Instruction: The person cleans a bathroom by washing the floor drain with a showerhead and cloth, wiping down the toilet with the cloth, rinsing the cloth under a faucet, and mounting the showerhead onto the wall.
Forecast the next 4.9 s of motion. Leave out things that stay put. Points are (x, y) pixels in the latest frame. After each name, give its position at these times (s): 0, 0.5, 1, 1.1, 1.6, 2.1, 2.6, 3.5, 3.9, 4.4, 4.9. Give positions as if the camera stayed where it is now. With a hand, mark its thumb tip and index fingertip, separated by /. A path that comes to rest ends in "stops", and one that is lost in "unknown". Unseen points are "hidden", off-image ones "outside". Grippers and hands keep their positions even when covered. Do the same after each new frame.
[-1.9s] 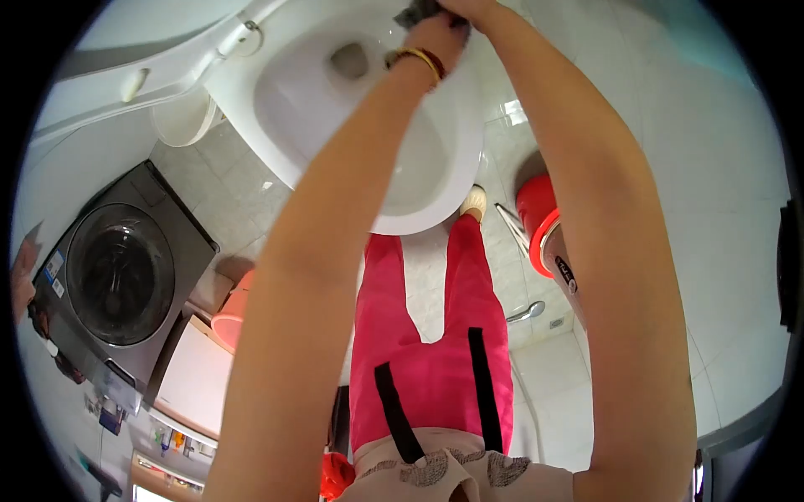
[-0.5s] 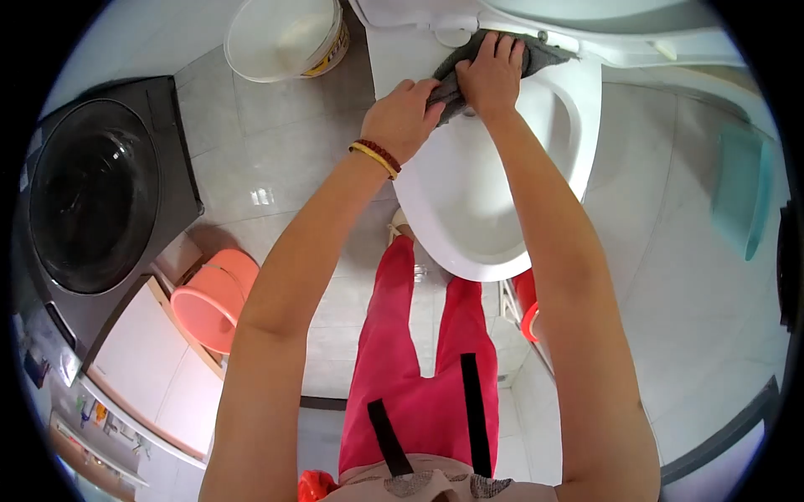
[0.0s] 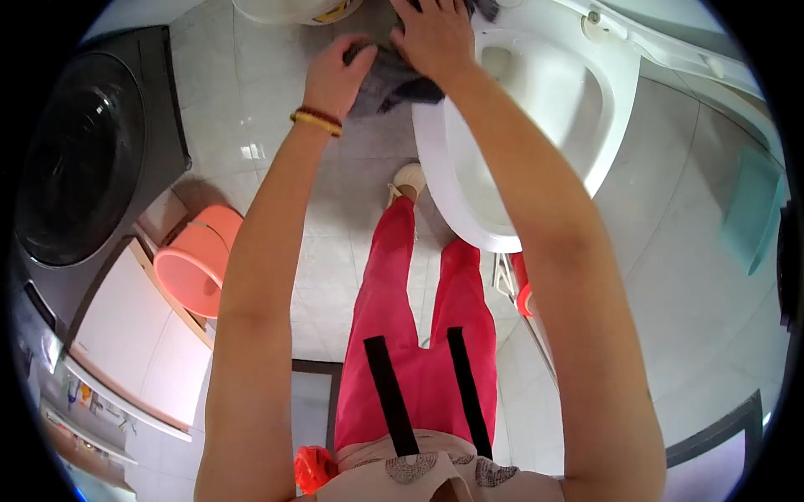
grey cloth: (396, 75) (433, 184) (461, 292) (414, 274) (237, 257) (298, 194) (309, 230) (220, 346) (364, 94) outside (624, 141)
white toilet lid: (685, 19) (685, 19) (685, 19) (685, 19) (683, 171) (527, 124) (522, 116) hidden hidden hidden hidden
white toilet seat: (685, 50) (685, 50) (685, 50) (685, 50) (665, 207) hidden hidden (523, 117) stops
left hand: (371, 54)/(365, 43) (425, 233)/(421, 219) (449, 282)/(453, 265) (390, 272)/(398, 250) (186, 250)/(196, 225) (208, 204)/(228, 167) (237, 209)/(252, 175) (166, 349)/(158, 282) (315, 151)/(327, 10) (427, 121)/(387, 58) (430, 115)/(394, 80)
right hand: (393, 27)/outside (429, 222)/(423, 207) unknown

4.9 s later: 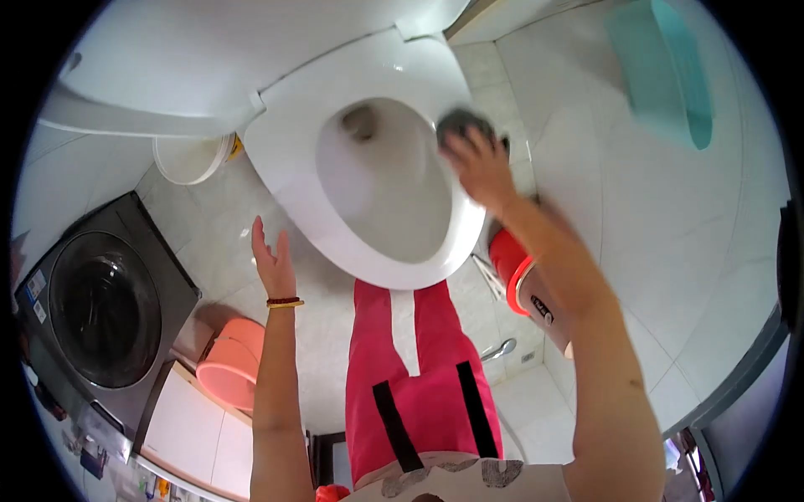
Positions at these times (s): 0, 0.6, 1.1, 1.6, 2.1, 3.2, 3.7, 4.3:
grey cloth: (466, 131) (460, 11) (434, 79) (400, 38) (296, 212) (446, 284) (480, 127) (505, 181)
left hand: (283, 231)/(257, 217) (291, 168)/(258, 177) (290, 168)/(259, 179) (286, 170)/(258, 175) (270, 217)/(261, 199) (428, 298)/(427, 287) (440, 105)/(444, 83) (444, 84)/(461, 58)
right hand: (463, 166)/(443, 146) (463, 43)/(478, 0) (434, 74)/(426, 60) (380, 47)/(379, 20) (327, 264)/(320, 262) (443, 306)/(423, 300) (464, 180)/(459, 159) (512, 210)/(505, 191)

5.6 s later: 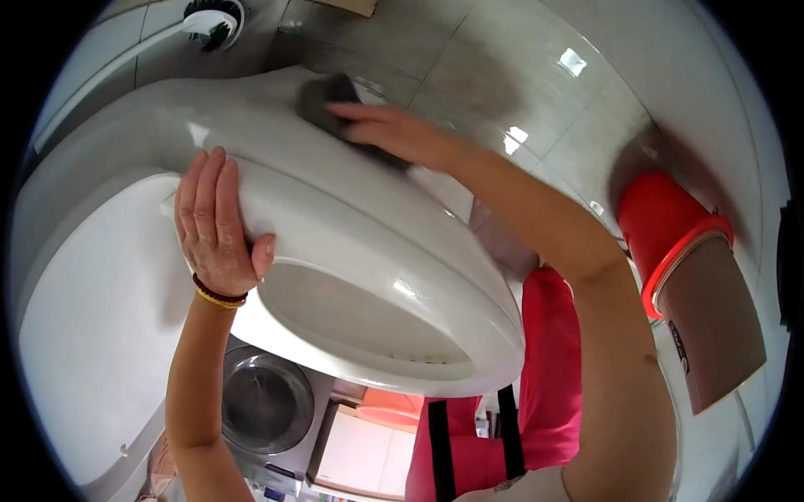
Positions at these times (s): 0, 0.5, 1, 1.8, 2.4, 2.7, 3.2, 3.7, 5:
grey cloth: (335, 108) (412, 104) (479, 256) (489, 240) (484, 224) (452, 254) (390, 313) (327, 370) (393, 217)
left hand: (266, 233)/(225, 156) (269, 233)/(225, 156) (283, 248)/(249, 176) (297, 258)/(263, 198) (305, 265)/(278, 198) (252, 232)/(223, 179) (231, 374)/(205, 356) (318, 367)/(332, 352) (409, 235)/(417, 227)
right hand: (351, 133)/(333, 111) (440, 145)/(436, 132) (445, 245)/(452, 234) (459, 257)/(462, 243) (463, 232)/(471, 222) (444, 254)/(449, 243) (433, 343)/(423, 327) (333, 387)/(330, 369) (281, 358)/(285, 344)

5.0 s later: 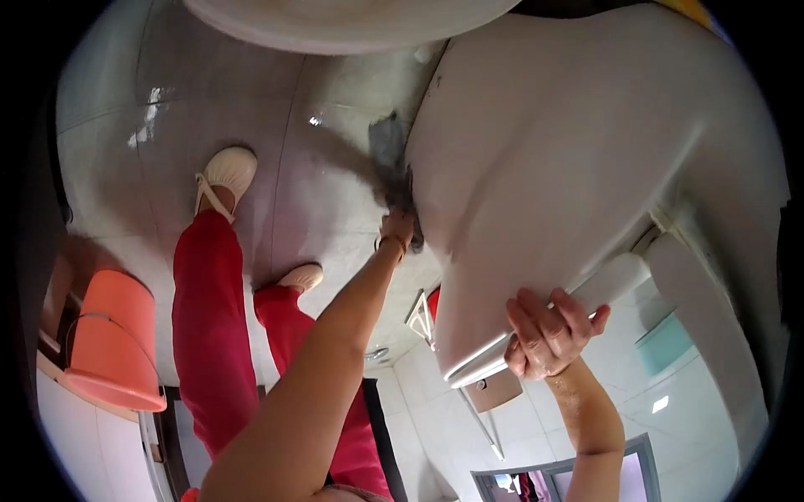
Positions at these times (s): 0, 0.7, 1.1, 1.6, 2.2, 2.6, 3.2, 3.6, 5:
grey cloth: (393, 163) (442, 53) (382, 215) (337, 71) (377, 304) (397, 367) (423, 412) (426, 449) (334, 353)
left hand: (409, 203)/(401, 197) (424, 75)/(425, 59) (365, 245)/(367, 238) (292, 75)/(304, 59) (358, 305)/(373, 302) (392, 389)/(406, 380) (402, 426)/(411, 422) (418, 456)/(420, 456) (346, 371)/(346, 371)
right hand: (520, 335)/(508, 304) (517, 342)/(506, 312) (525, 330)/(513, 304) (543, 341)/(538, 321) (531, 346)/(535, 343) (484, 442)/(490, 433) (371, 452)/(366, 444) (347, 441)/(340, 435) (319, 344)/(318, 339)

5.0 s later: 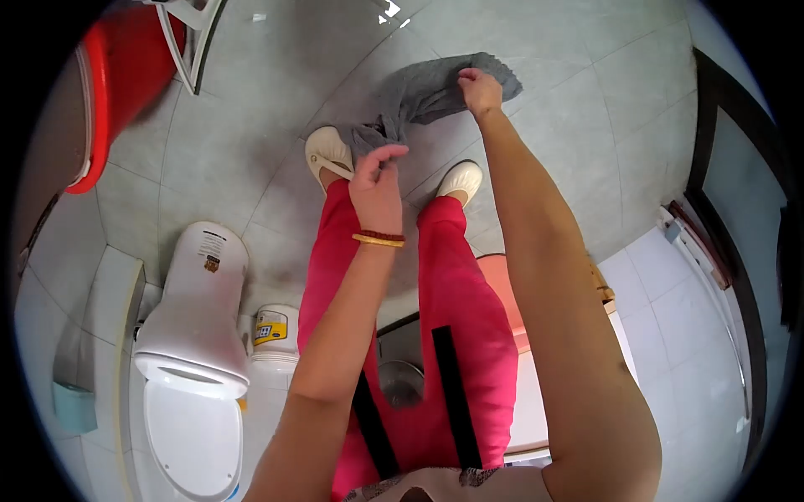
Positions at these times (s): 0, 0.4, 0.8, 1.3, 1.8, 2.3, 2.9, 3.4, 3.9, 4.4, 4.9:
grey cloth: (425, 95) (408, 98) (425, 118) (453, 132) (426, 96) (463, 137) (419, 56) (398, 52) outside (499, 80) (646, 147)
left hand: (392, 163)/(400, 150) (377, 189)/(384, 176) (423, 181)/(430, 167) (459, 188)/(469, 175) (429, 161)/(435, 148) (465, 180)/(474, 167) (405, 135)/(408, 119) (398, 129)/(399, 107) (418, 116)/(405, 80) (426, 145)/(427, 120) (489, 265)/(484, 230)
right hand: (458, 78)/(457, 68) (418, 55)/(416, 38) (463, 93)/(464, 77) (471, 88)/(467, 89) (456, 84)/(457, 71) (496, 116)/(493, 116) outside (417, 23)/(416, 9) outside (472, 130)/(476, 133) (663, 199)/(652, 174)

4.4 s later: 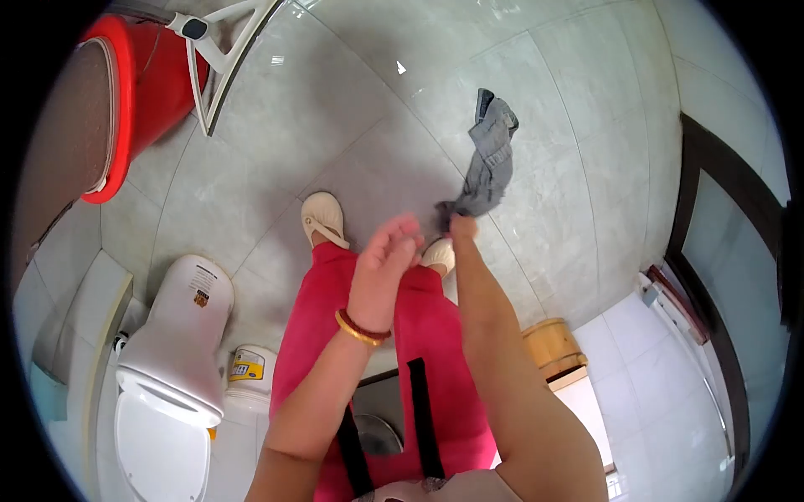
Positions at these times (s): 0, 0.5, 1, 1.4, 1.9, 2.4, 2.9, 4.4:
grey cloth: (487, 159) (600, 248) (685, 479) (671, 482) (647, 498) hidden hidden hidden
left hand: (406, 240)/(410, 216) (446, 350)/(445, 321) outside/(649, 492) outside unknown
right hand: (457, 207)/(461, 210) (614, 290)/(605, 269) (675, 487)/(681, 474) (661, 491)/(666, 480) outside/(659, 493) unknown

